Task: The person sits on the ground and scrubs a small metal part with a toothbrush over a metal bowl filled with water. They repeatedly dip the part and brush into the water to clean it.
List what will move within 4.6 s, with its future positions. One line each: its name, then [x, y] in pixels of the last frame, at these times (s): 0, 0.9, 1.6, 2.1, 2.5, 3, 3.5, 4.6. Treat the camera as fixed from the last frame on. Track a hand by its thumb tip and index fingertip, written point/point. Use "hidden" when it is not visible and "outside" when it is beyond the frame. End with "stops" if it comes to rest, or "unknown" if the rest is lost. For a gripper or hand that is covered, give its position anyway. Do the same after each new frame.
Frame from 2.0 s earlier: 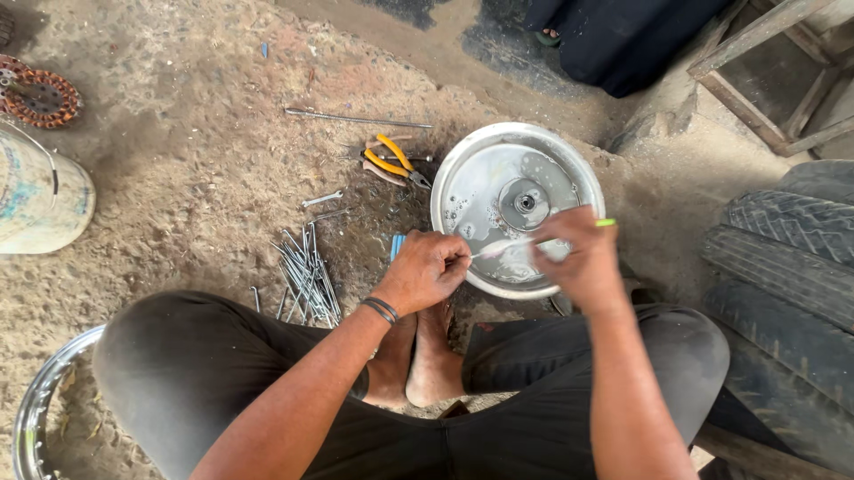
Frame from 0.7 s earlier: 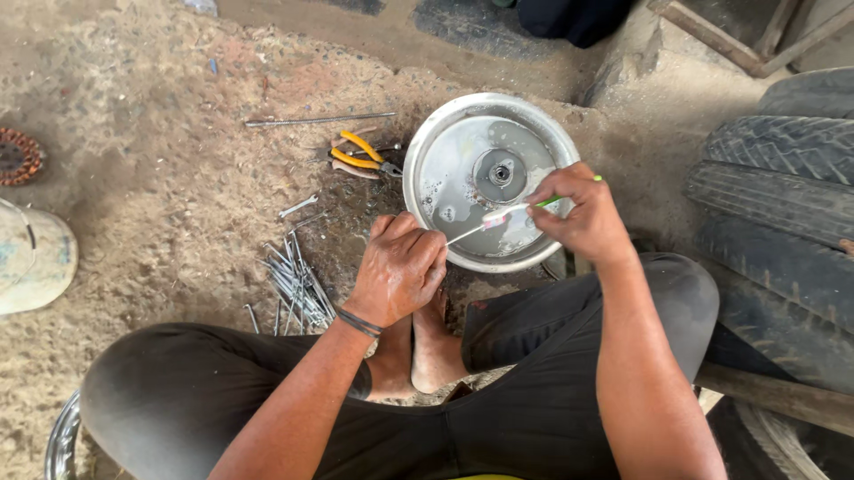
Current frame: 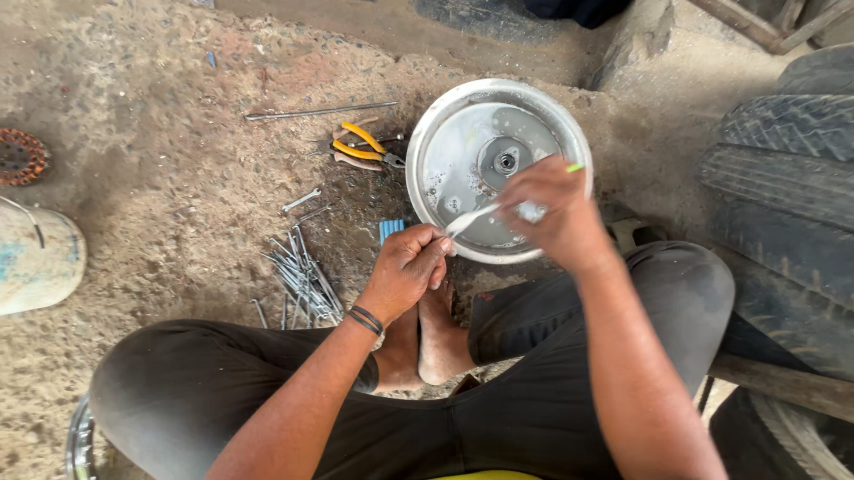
white and green toothbrush: [512, 200] [528, 183] [511, 199] [502, 206] [528, 177] [522, 185] [504, 201] [479, 210]
thin metal wheel spoke: [455, 229] [455, 222] [452, 222] [453, 217] [456, 222] [448, 223] [445, 224] [422, 207]
left hand: [447, 240]/[449, 255] [441, 238]/[448, 251] [440, 234]/[454, 250] [444, 237]/[459, 254] [437, 237]/[454, 252] [444, 238]/[458, 240] [444, 239]/[455, 235] [407, 208]/[427, 202]
right hand: [503, 201]/[507, 201] [504, 201]/[509, 198] [500, 202]/[506, 199] [498, 207]/[504, 205] [504, 198]/[511, 194] [503, 204]/[509, 200] [494, 209]/[501, 206] [466, 219]/[466, 210]

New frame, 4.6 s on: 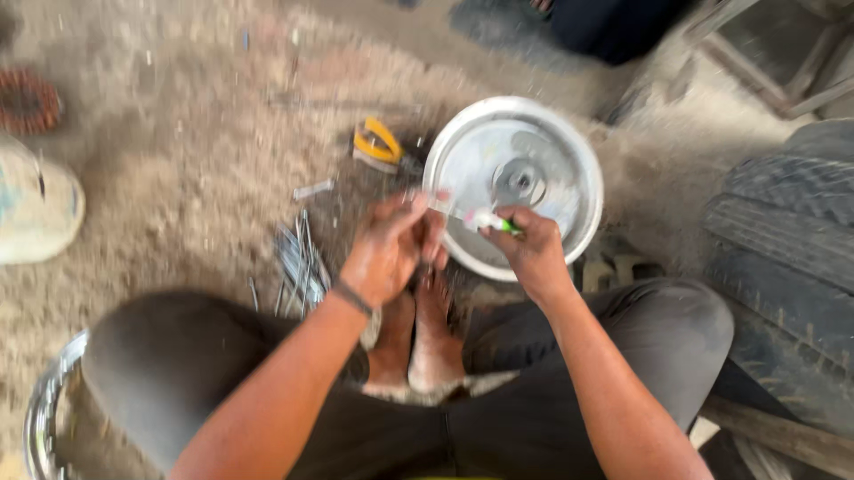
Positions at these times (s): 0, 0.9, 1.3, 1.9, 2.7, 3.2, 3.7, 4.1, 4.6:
white and green toothbrush: [496, 223] hidden hidden [523, 205] [509, 214] [501, 213] [541, 199] [503, 214] [532, 204]
thin metal wheel spoke: [447, 211] [392, 176] [401, 172] [447, 213] [457, 209] [453, 204] [450, 212] stops
left hand: [433, 209]/[452, 206] [398, 204]/[407, 197] [393, 199]/[409, 194] [425, 228]/[437, 226] [439, 232]/[435, 237] [434, 225]/[432, 230] [434, 230]/[431, 230] [435, 229]/[432, 225] [438, 233]/[437, 230]
right hand: [482, 230]/[484, 221] [414, 252]/[415, 248] [416, 253]/[419, 248] [502, 217]/[503, 212] [505, 221]/[507, 214] [501, 221]/[507, 210] [523, 206]/[527, 200] [507, 221]/[507, 215] [520, 208]/[521, 206]

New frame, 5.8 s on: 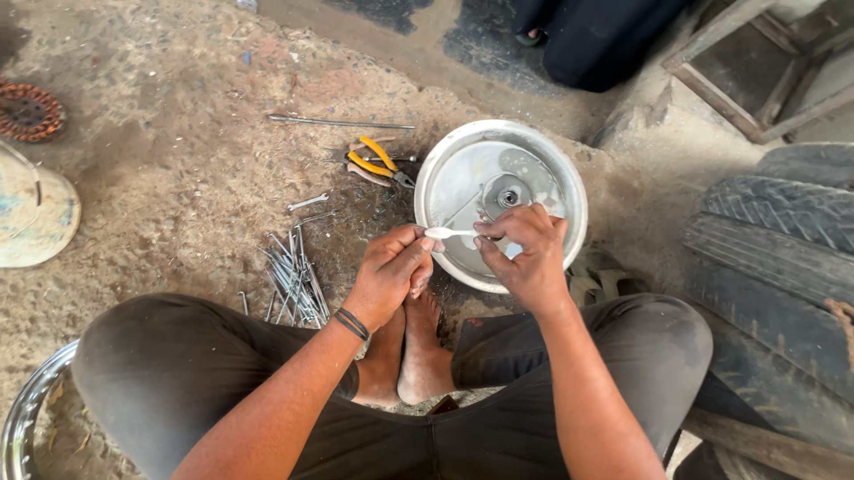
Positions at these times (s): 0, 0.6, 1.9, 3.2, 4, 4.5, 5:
white and green toothbrush: [486, 233] [542, 213] [503, 245] [498, 253] [495, 256] [513, 249] [516, 240]
thin metal wheel spoke: [446, 221] [446, 258] [450, 268] [452, 282] stops
left hand: [428, 240]/[440, 250] [442, 250]/[446, 267] [459, 270]/[475, 270] [461, 282]/[469, 287] [461, 283]/[470, 284] [454, 279]/[460, 263] [457, 279]/[476, 269]
right hand: [486, 239]/[494, 230] [520, 217]/[528, 201] [510, 210]/[525, 236] [511, 222]/[520, 233] [510, 227]/[516, 238] [521, 223]/[524, 233] [517, 211]/[518, 231]

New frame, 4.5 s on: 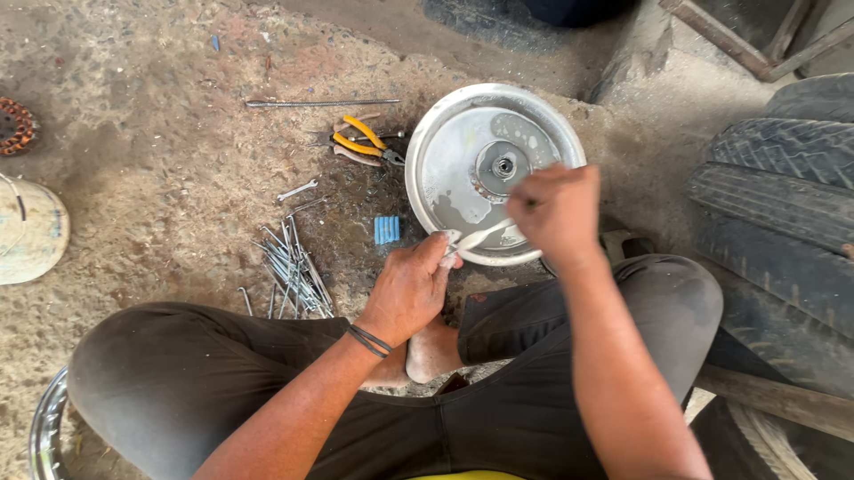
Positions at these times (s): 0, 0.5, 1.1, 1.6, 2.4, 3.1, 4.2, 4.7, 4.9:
white and green toothbrush: [510, 221] [511, 212] [506, 214] [488, 226] [483, 226] [503, 205] [489, 225] [480, 220] [509, 200]
thin metal wheel spoke: [447, 259] [445, 256] [442, 264] [440, 228] [433, 222] [435, 229] [428, 240] [430, 232] [440, 222]
left hand: [449, 259]/[453, 242] [452, 259]/[470, 247] [440, 249]/[461, 231] [450, 252]/[452, 262] [429, 247]/[425, 249] [434, 241]/[435, 241] [432, 240]/[450, 254] stops
right hand: [515, 194]/[519, 204] [509, 181]/[512, 202] [506, 182]/[515, 211] [496, 192]/[503, 216] [507, 185]/[510, 214] [507, 185]/[512, 213] [503, 191]/[511, 219] [499, 187]/[505, 215] [511, 175]/[512, 205]

